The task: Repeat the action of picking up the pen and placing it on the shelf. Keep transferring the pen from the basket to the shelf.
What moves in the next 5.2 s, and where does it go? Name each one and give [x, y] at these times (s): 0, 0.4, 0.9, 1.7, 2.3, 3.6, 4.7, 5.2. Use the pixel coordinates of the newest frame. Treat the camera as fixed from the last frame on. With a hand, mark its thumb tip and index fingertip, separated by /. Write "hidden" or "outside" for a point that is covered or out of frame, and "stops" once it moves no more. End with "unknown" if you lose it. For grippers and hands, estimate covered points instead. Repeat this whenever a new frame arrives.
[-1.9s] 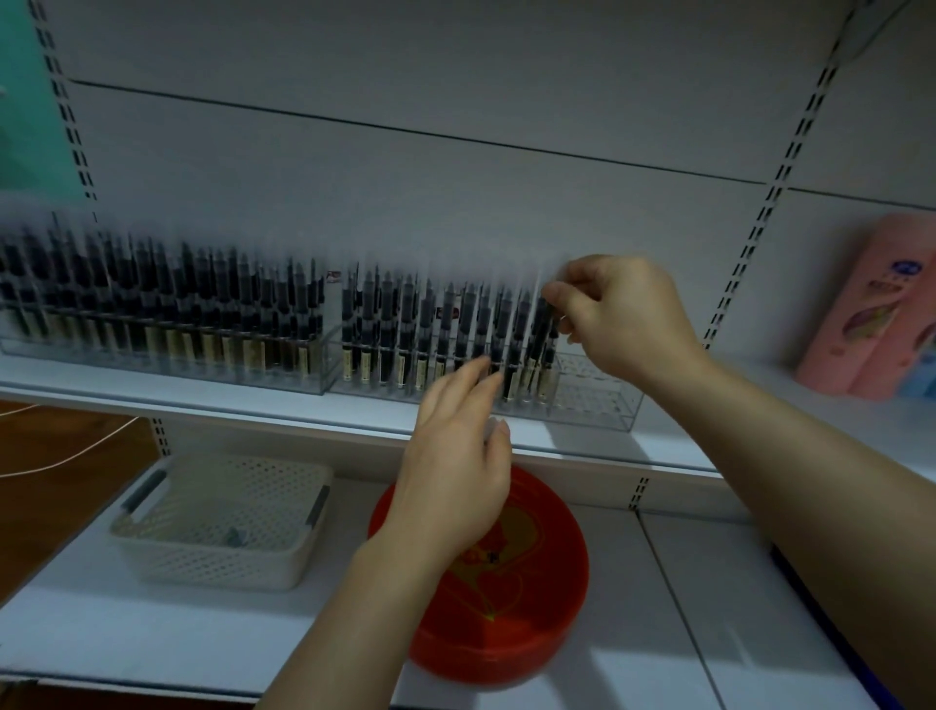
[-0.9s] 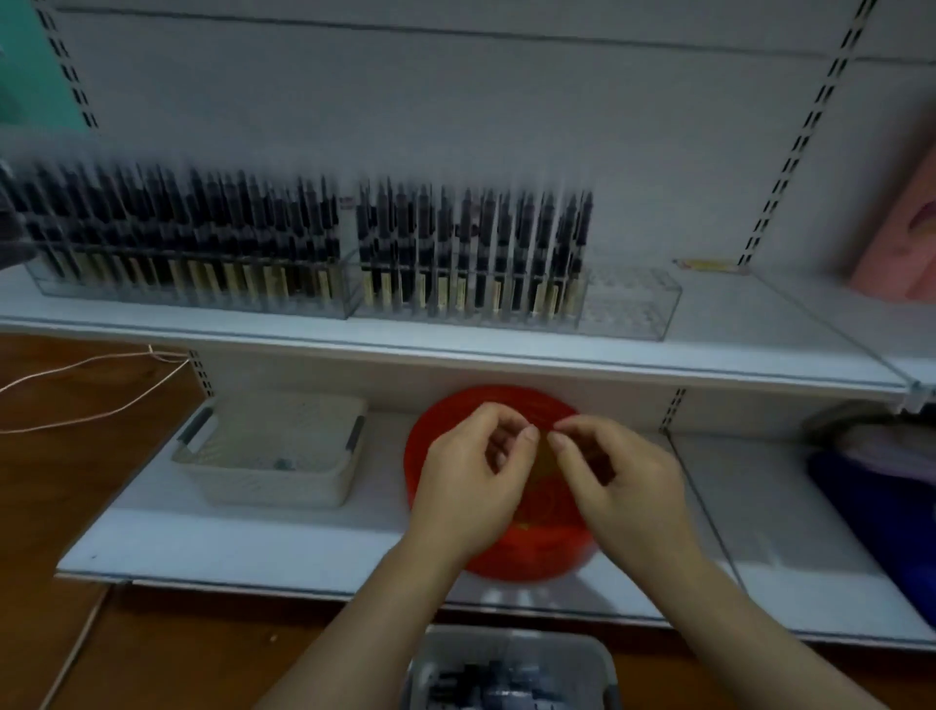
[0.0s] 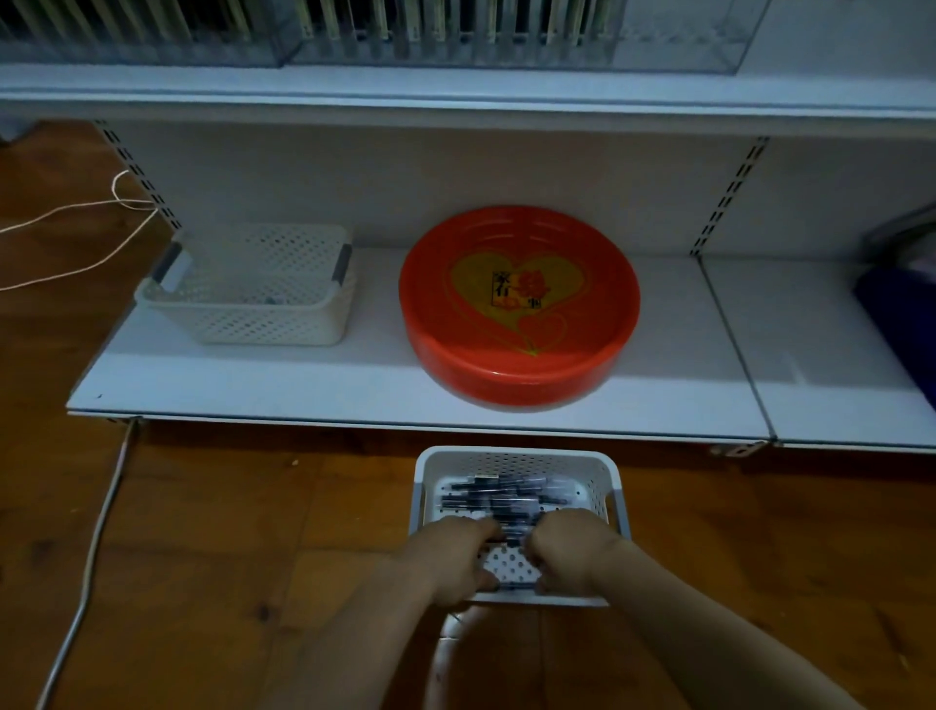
black pen with clear cap: hidden [503, 552] [523, 451] [581, 305] outside outside outside hidden
left hand: [498, 575]/[504, 529] [486, 562]/[491, 527] [502, 467]/[489, 453] [533, 339]/[545, 349] [602, 99]/[609, 75] [590, 82]/outside [527, 383]/[527, 363] [509, 520]/[510, 495]
right hand: [541, 575]/[546, 562] [549, 551]/[552, 556] [579, 441]/[572, 444] [631, 259]/[623, 254] outside outside [567, 381]/[566, 341] [552, 520]/[548, 525]

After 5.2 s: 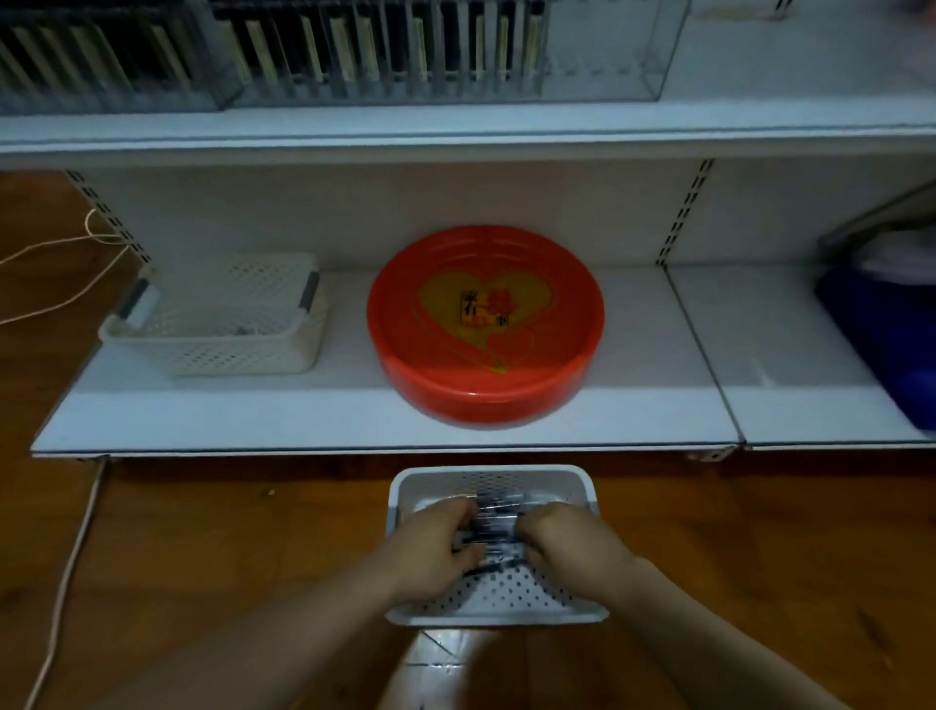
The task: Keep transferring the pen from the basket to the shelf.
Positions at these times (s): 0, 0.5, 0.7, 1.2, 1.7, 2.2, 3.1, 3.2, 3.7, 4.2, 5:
black pen with clear cap: hidden hidden [494, 516] [525, 412] [597, 273] outside outside stops
left hand: [484, 540]/[485, 514] [456, 538]/[470, 515] [459, 510]/[463, 512] [464, 409]/[467, 405] [510, 294]/[517, 315] [597, 97]/[587, 76] [540, 89]/[518, 12] [539, 89]/[517, 12] [529, 87]/[516, 3] [518, 312]/[511, 305] [461, 539]/[468, 510]
right hand: [530, 537]/[527, 542] [535, 546]/[532, 548] [531, 529]/[530, 528] [568, 416]/[549, 413] [663, 236]/[690, 191] outside outside outside outside [556, 292]/[547, 266] [525, 542]/[521, 543]

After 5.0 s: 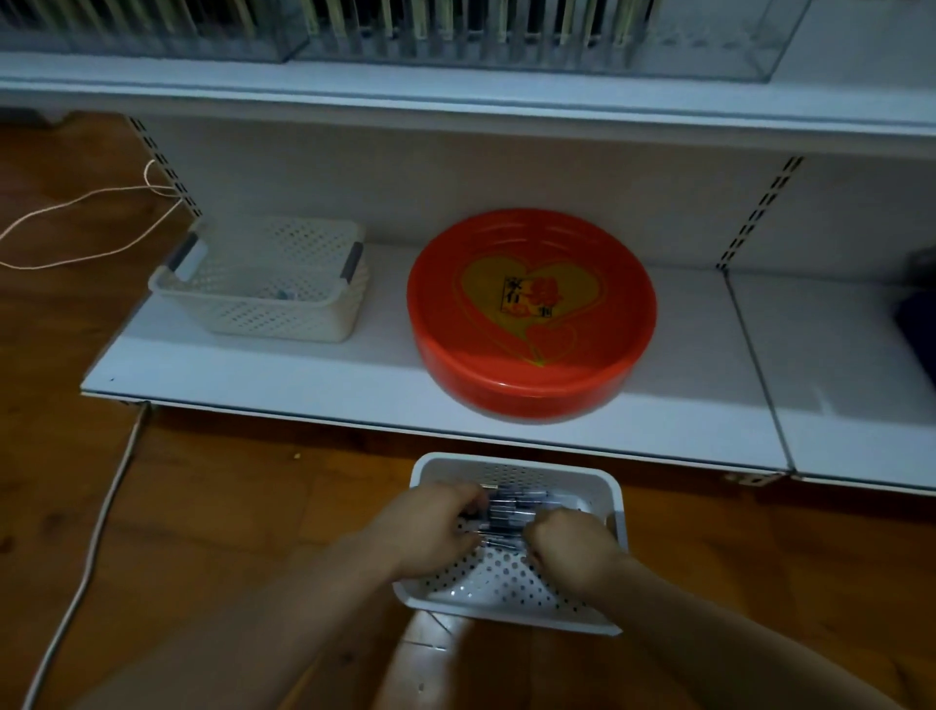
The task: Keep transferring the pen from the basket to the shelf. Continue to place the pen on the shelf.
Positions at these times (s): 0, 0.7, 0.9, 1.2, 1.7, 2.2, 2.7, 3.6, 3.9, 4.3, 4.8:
black pen with clear cap: hidden [499, 489] [534, 448] [554, 433] [627, 315] outside outside outside stops
left hand: [478, 530]/[487, 501] [460, 490]/[470, 461] [487, 458]/[490, 441] [521, 428]/[526, 404] [563, 343]/[572, 350] [693, 91]/[692, 65] [693, 41]/outside outside [631, 190]/[609, 188] [506, 467]/[505, 438] [502, 522]/[510, 495]
right hand: [541, 540]/[536, 540] [549, 498]/[551, 509] [580, 468]/[570, 464] [592, 451]/[583, 455] [693, 293]/[685, 276] outside outside outside [698, 121]/[692, 98] [540, 470]/[531, 450] [546, 547]/[546, 543]

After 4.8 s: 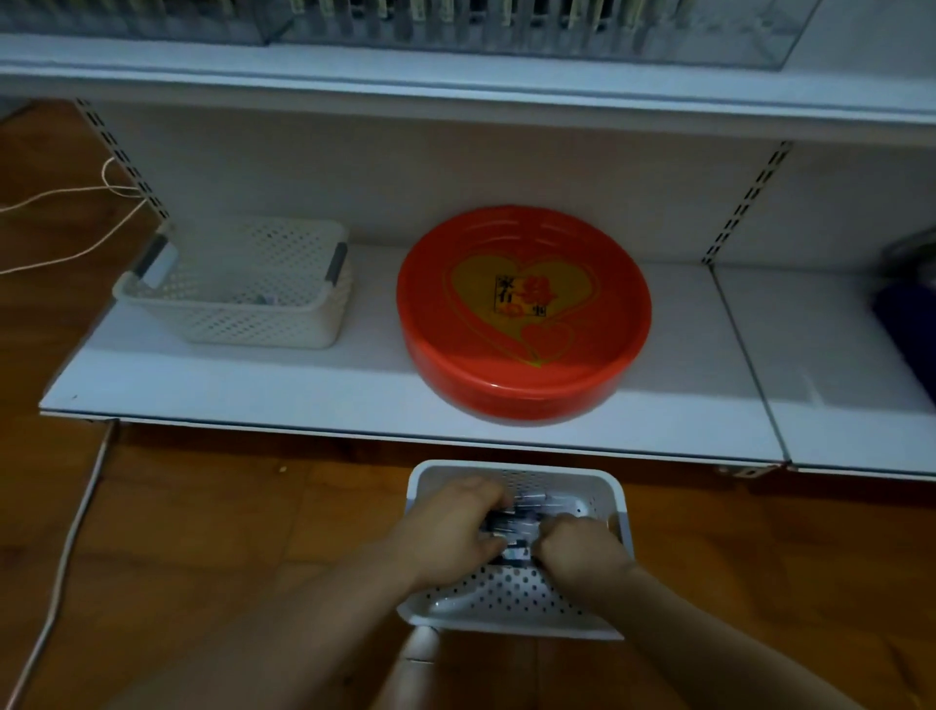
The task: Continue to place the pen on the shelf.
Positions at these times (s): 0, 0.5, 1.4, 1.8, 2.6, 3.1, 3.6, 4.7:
black pen with clear cap: hidden [518, 512] [659, 330] outside outside outside outside outside
left hand: [506, 530]/[512, 501] [495, 500]/[499, 498] [619, 386]/[626, 405] [727, 78]/[711, 15] [696, 31]/outside [695, 43]/outside [599, 328]/[584, 313] [485, 527]/[494, 502]
right hand: [548, 551]/[547, 547] [539, 521]/[533, 518] [677, 317]/[754, 222] outside outside outside [628, 278]/[625, 247] [543, 538]/[539, 531]

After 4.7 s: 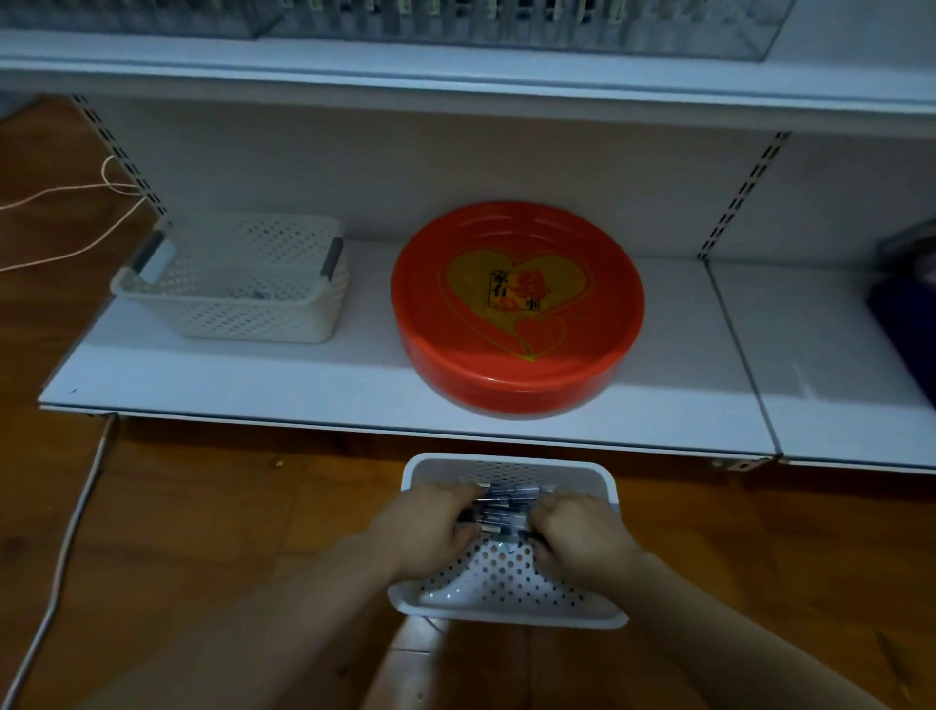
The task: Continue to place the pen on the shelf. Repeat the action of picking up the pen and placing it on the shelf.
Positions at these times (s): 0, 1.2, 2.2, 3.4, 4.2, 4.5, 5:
black pen with clear cap: [505, 524] [660, 278] outside outside outside stops
left hand: [479, 518]/[488, 494] [624, 353]/[608, 337] [703, 52]/outside [686, 55]/outside [525, 403]/[512, 360] [507, 515]/[508, 466] [455, 517]/[465, 482]
right hand: [536, 529]/[533, 523] [688, 261]/[740, 169] outside outside [542, 373]/[541, 321] [537, 507]/[532, 489] [539, 537]/[526, 532]

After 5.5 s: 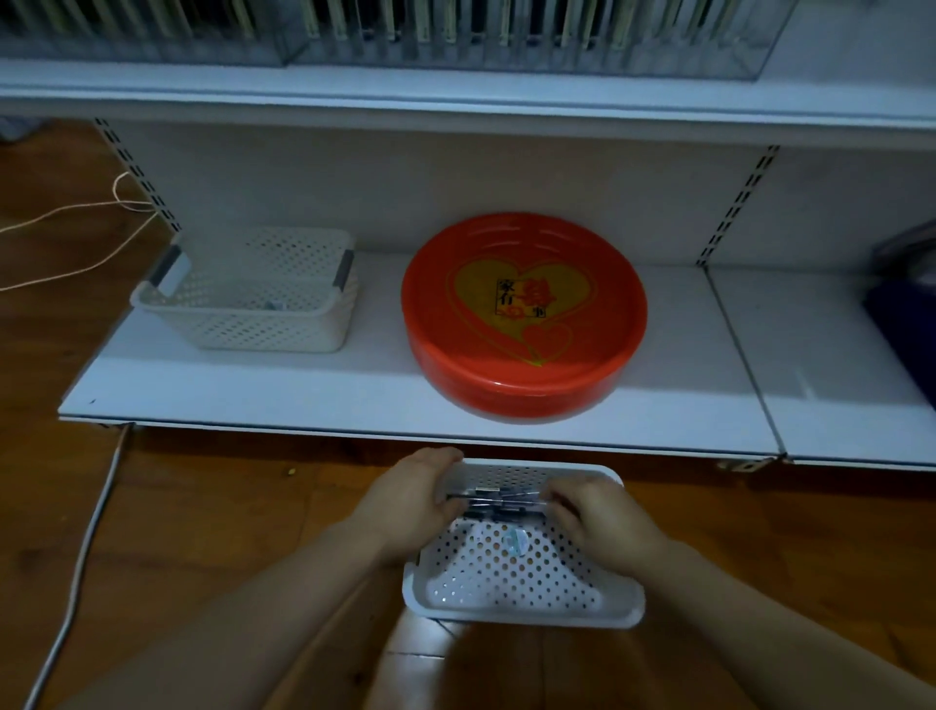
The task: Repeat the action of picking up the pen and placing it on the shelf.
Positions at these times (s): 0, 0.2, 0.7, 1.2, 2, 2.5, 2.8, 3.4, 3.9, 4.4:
black pen with clear cap: [505, 499] [518, 469] [555, 376] [633, 314] outside outside outside outside outside outside
left hand: [467, 494]/[464, 443] [478, 440]/[484, 435] [534, 318]/[512, 354] [560, 308]/[550, 362] [627, 99]/[678, 90] [617, 58]/outside [606, 58]/outside [602, 48]/outside [605, 46]/outside [635, 45]/[642, 0]
right hand: [546, 501]/[543, 506] [576, 463]/[565, 461] [598, 405]/[582, 405] [723, 269]/[708, 263] outside outside outside outside outside outside

